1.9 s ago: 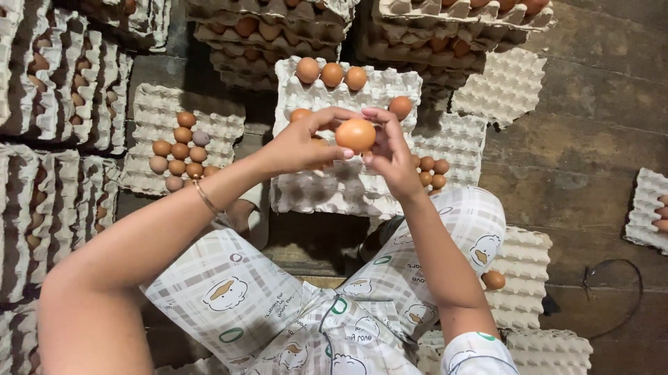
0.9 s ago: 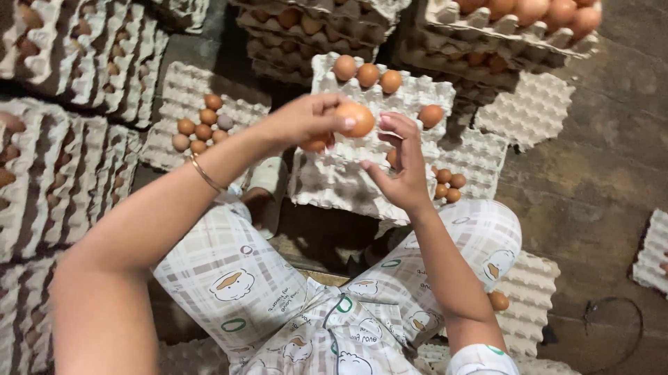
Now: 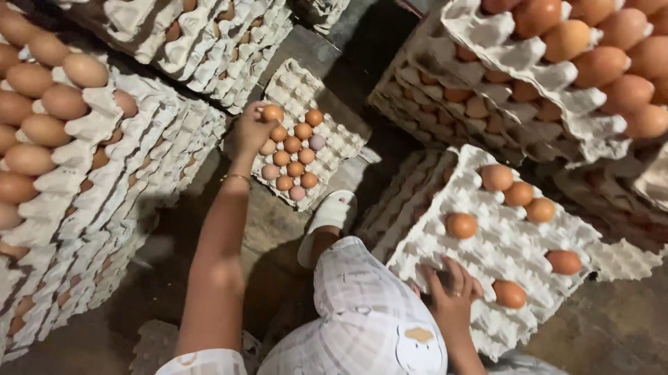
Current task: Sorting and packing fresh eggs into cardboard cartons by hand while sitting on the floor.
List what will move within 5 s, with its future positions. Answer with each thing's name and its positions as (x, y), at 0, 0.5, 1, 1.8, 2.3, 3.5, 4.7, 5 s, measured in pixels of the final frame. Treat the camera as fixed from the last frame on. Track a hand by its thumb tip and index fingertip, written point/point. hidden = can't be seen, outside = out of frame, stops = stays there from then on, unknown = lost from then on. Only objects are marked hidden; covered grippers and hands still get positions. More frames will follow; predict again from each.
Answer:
brown egg: (272, 114) (285, 112) (290, 117) stops
brown egg: (276, 129) (266, 122) (259, 117) (295, 100) (308, 109) stops
brown egg: (461, 225) (461, 225) (461, 225) (461, 225) (461, 225) hidden (489, 212) (501, 219)
brown egg: (508, 294) (508, 294) (508, 294) (508, 294) (508, 294) (488, 277) (559, 288) (553, 292)
left hand: (275, 124)/(266, 107) (287, 123)/(284, 113) (252, 96)/(260, 99) (295, 114)/(296, 96) (331, 140)/(330, 138) (434, 208)/(448, 193) (513, 194)/(512, 205) (536, 199)/(522, 209)
right hand: (412, 284)/(423, 265) (409, 281)/(419, 262) (409, 280)/(418, 262) (409, 280)/(417, 262) (413, 277)/(420, 258) (470, 279)/(487, 264) (548, 275)/(551, 257) (570, 265)/(555, 270)

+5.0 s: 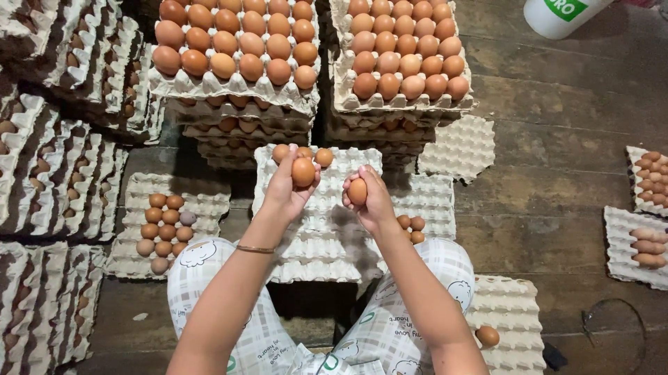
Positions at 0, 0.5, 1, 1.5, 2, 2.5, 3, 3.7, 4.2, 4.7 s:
brown egg: (303, 172) (303, 170) (308, 176) (324, 199) (329, 204) (325, 203) (326, 200) (321, 204) (116, 201) (162, 206)
brown egg: (357, 191) (358, 181) (362, 178) (357, 173) (351, 178) (351, 172) (345, 174) (342, 175) (89, 164) (206, 193)
left hand: (293, 146)/(301, 157) (299, 148)/(303, 154) (302, 158)/(302, 157) (333, 159)/(341, 171) (347, 188)/(344, 164) (338, 169)/(340, 170) (340, 179)/(337, 164) (336, 178)/(339, 175) (85, 175)/(81, 159) (204, 194)/(205, 195)
right hand: (363, 168)/(358, 177) (354, 176)/(356, 166) (359, 181)/(367, 160) (359, 180)/(364, 155) (370, 175)/(360, 163) (348, 181)/(359, 159) (355, 180)/(356, 161) (345, 199)/(355, 167) (314, 230)/(312, 202) (323, 227)/(319, 201)

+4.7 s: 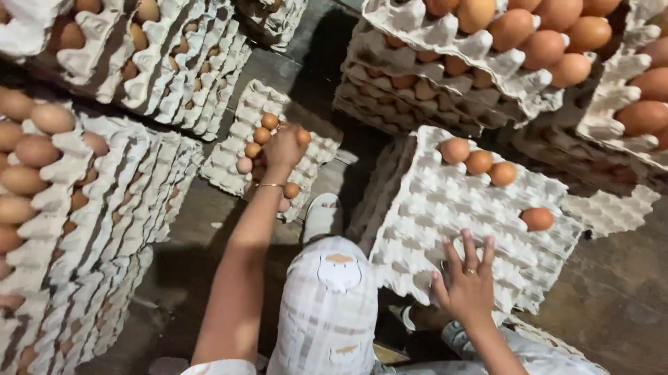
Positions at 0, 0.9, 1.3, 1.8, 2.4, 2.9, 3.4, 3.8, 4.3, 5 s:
brown egg: (274, 155) (291, 155) (298, 156) (307, 157) (307, 157) (304, 157) (292, 148) (295, 157) (300, 175) (300, 175)
reddish-brown egg: (536, 219) (536, 219) (536, 219) (536, 219) (536, 219) (536, 219) (536, 219) (536, 219) (536, 219) (492, 212)
pale purplish egg: (286, 152) (286, 152) (286, 152) (286, 152) (313, 137) (310, 145) stops
left hand: (298, 136)/(297, 136) (294, 152)/(292, 145) (310, 160)/(302, 146) (290, 159)/(287, 141) (311, 149)/(303, 133) (308, 162)/(290, 154) (295, 152)/(277, 145) (301, 141)/(289, 148) (407, 152)/(398, 135) (452, 223)/(449, 205)
right hand: (434, 270)/(447, 241) (431, 272)/(442, 242) (430, 271)/(442, 242) (429, 269)/(441, 239) (427, 268)/(439, 238) (427, 268)/(440, 238) (430, 269)/(442, 240) (430, 268)/(443, 239) (421, 278)/(430, 246) (488, 221)/(507, 217)

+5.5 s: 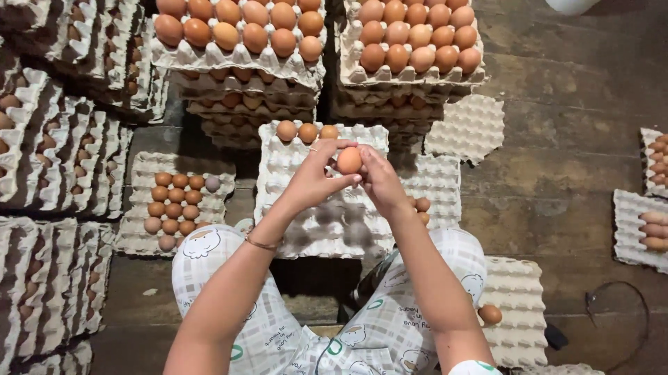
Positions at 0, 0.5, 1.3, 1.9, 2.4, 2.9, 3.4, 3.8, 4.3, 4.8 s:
reddish-brown egg: (350, 160) (345, 160) (359, 161) (331, 166) (331, 167) (337, 162) (340, 158) (344, 162) (358, 152) (354, 171)
left hand: (358, 179)/(355, 142) (355, 179)/(352, 140) (298, 132)/(303, 139) (464, 335)/(462, 320) (448, 351)/(455, 338) (447, 345)/(459, 349) (445, 348)/(443, 342) (443, 352)/(453, 342) (388, 223)/(399, 214) (349, 160)/(349, 160)
right hand: (368, 151)/(352, 146) (347, 172)/(347, 145) (362, 165)/(364, 146) (335, 143)/(325, 154) (338, 139)/(325, 155) (344, 136)/(333, 150) (348, 135)/(336, 144) (341, 148)/(338, 147) (351, 152)/(356, 135) (374, 147)/(348, 152)

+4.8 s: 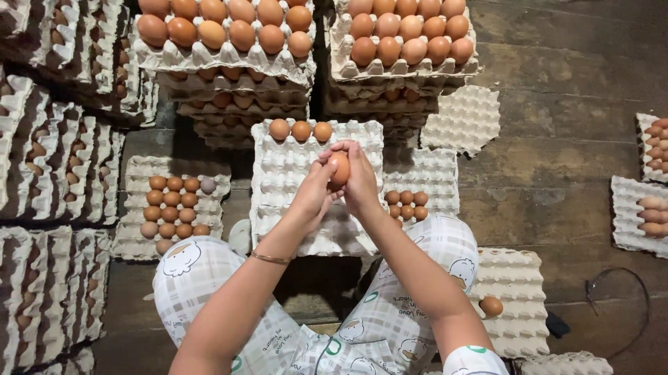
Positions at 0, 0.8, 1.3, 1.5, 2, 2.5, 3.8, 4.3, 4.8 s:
reddish-brown egg: (338, 169) (171, 192) (170, 233) (175, 230) (184, 228) (193, 225) stops
light brown egg: (279, 129) (279, 129) (279, 129) (279, 129) (279, 129) (279, 129) (270, 134) (293, 138) (312, 177)
left hand: (334, 158)/(334, 157) (177, 172)/(187, 161) (191, 224)/(186, 224) (196, 226)/(187, 225) (207, 214)/(206, 211) (206, 158)/(190, 150) (275, 149)/(274, 124) (308, 159)/(302, 124) (333, 187)/(319, 160)
right hand: (359, 142)/(333, 149) (310, 211)/(307, 189) (312, 212)/(307, 194) (307, 212)/(303, 194) (310, 217)/(301, 197) (327, 219)/(322, 197) (317, 214)/(315, 192) (323, 181)/(322, 162) (315, 185)/(318, 151)

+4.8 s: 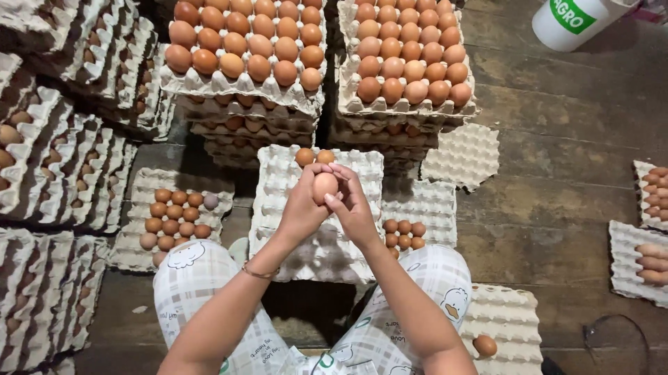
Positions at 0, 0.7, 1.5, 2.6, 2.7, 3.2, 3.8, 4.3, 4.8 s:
light brown egg: (325, 187) (335, 195) hidden (357, 211) (365, 204) (396, 172) (493, 188) (405, 189) (311, 190)
left hand: (345, 199)/(332, 172) (348, 209)/(345, 178) (333, 176)/(339, 182) (306, 167)/(321, 198) (305, 171)/(318, 179) (326, 190)/(307, 175) (324, 185)/(302, 172) (328, 182)/(352, 198) (302, 176)/(310, 173)
right hand: (327, 195)/(332, 163) (350, 178)/(343, 185) (342, 188)/(326, 181) (358, 192)/(352, 196) (371, 184)/(362, 187) (403, 152)/(410, 134) (521, 185)/(507, 192) (338, 195)/(343, 178) (444, 201)/(448, 226)

